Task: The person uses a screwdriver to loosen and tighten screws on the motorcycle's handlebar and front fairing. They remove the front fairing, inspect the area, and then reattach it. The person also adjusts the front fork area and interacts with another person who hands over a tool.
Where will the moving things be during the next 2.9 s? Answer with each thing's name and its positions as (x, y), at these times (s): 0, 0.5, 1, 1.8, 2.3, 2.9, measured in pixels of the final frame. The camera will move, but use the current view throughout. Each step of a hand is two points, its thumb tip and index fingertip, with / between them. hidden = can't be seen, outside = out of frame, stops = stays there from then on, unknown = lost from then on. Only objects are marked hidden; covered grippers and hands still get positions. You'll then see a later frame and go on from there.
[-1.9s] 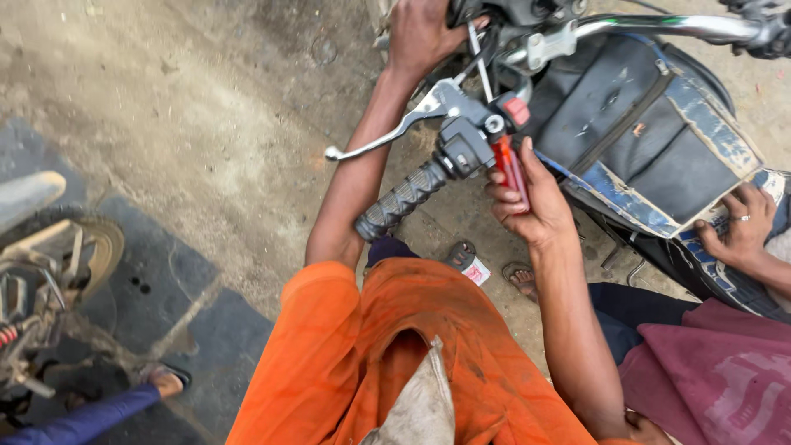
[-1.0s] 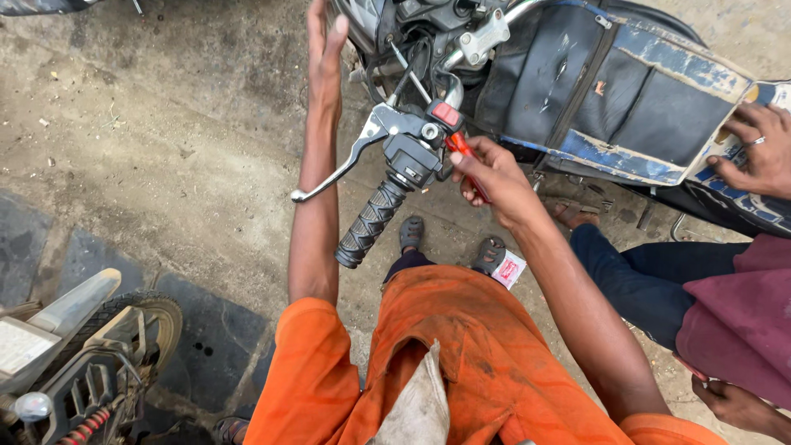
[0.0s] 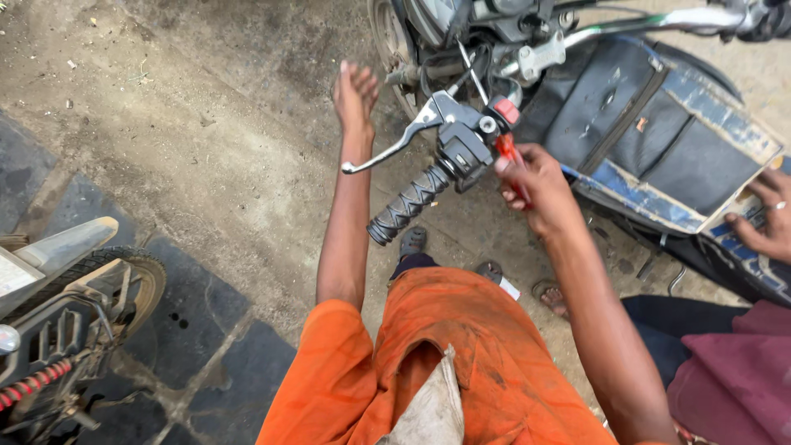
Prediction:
red-handled screwdriver: (503, 142) (531, 152) (542, 188) (516, 177) (502, 177) (467, 312)
dark green motorcycle front fairing: (442, 17) (442, 17) (479, 1) (464, 22) (464, 25) (453, 36)
left hand: (351, 56)/(361, 56) (397, 37)/(411, 55) (424, 35)/(450, 40) (413, 29)/(454, 67) (410, 20)/(456, 58) (404, 215)/(388, 211)
right hand: (497, 167)/(509, 155) (534, 174)/(542, 153) (532, 195)/(551, 180) (507, 187)/(528, 173) (498, 198)/(517, 177) (462, 326)/(478, 326)

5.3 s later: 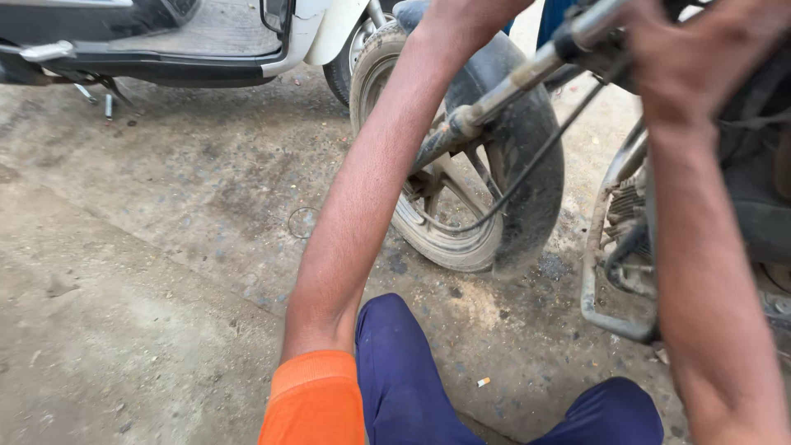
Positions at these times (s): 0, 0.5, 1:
right hand: outside (741, 23)/(733, 31) (757, 111)/(785, 105)

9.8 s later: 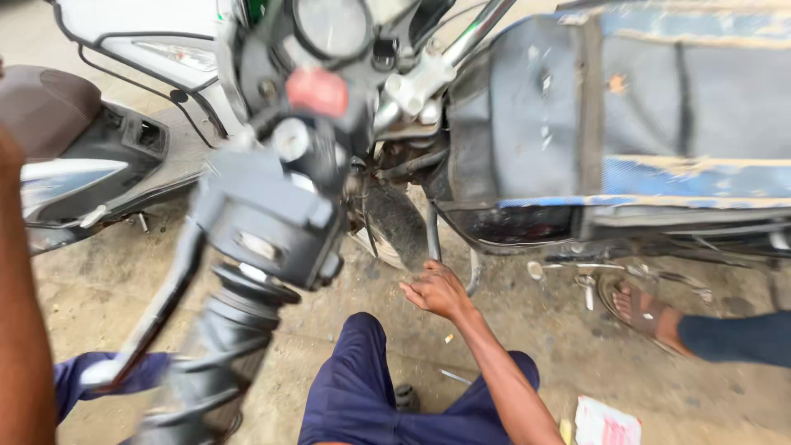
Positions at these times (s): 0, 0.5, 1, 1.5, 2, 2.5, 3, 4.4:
dark green motorcycle front fairing: (253, 37) (253, 37) (253, 37) (253, 37) (253, 37) (331, 129) (340, 109) (98, 169)
left hand: outside outside outside outside (486, 63)/(485, 85) (529, 139)/(526, 163) (560, 138)/(549, 157) (408, 77)/(388, 72)
right hand: (401, 286)/(416, 291) (484, 412)/(481, 404) outside (569, 68)/(567, 32) (590, 124)/(563, 97) (642, 163)/(616, 150) (737, 223)/(711, 207) (568, 41)/outside

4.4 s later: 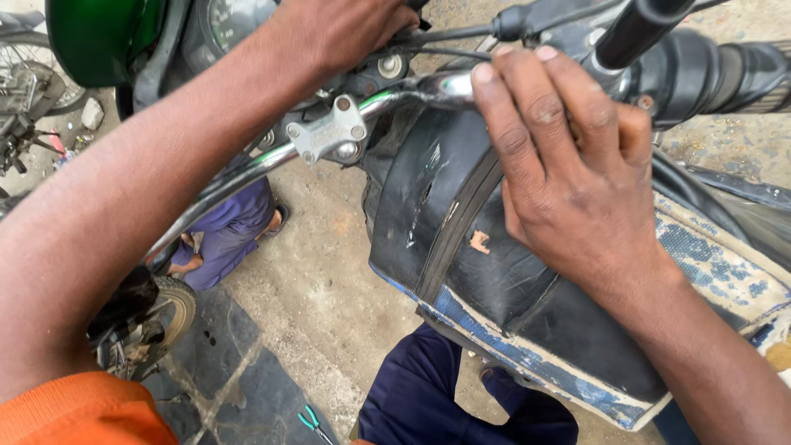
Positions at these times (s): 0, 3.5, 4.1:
dark green motorcycle front fairing: (105, 43) outside (340, 2)
left hand: (410, 23)/(387, 7) (229, 77)/outside (225, 94)/(191, 27)
right hand: (524, 133)/(485, 73) (340, 8)/outside (274, 110)/(237, 67)

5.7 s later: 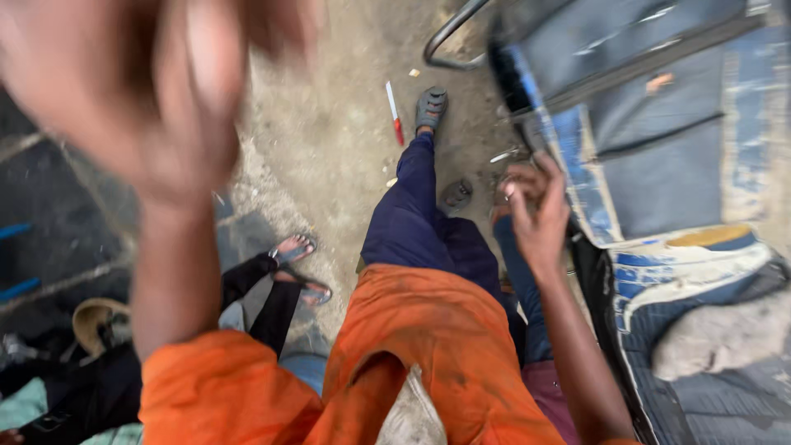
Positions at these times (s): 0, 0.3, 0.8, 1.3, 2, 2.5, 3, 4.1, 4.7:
red-handled screwdriver: (394, 115) (394, 115) (396, 118) (392, 118) (354, 195) (428, 153) (538, 118) outside outside
right hand: (508, 189)/(535, 159) (435, 196)/(441, 189) (391, 139)/(405, 129) (381, 137)/(405, 123) (355, 218)/(367, 208) unknown

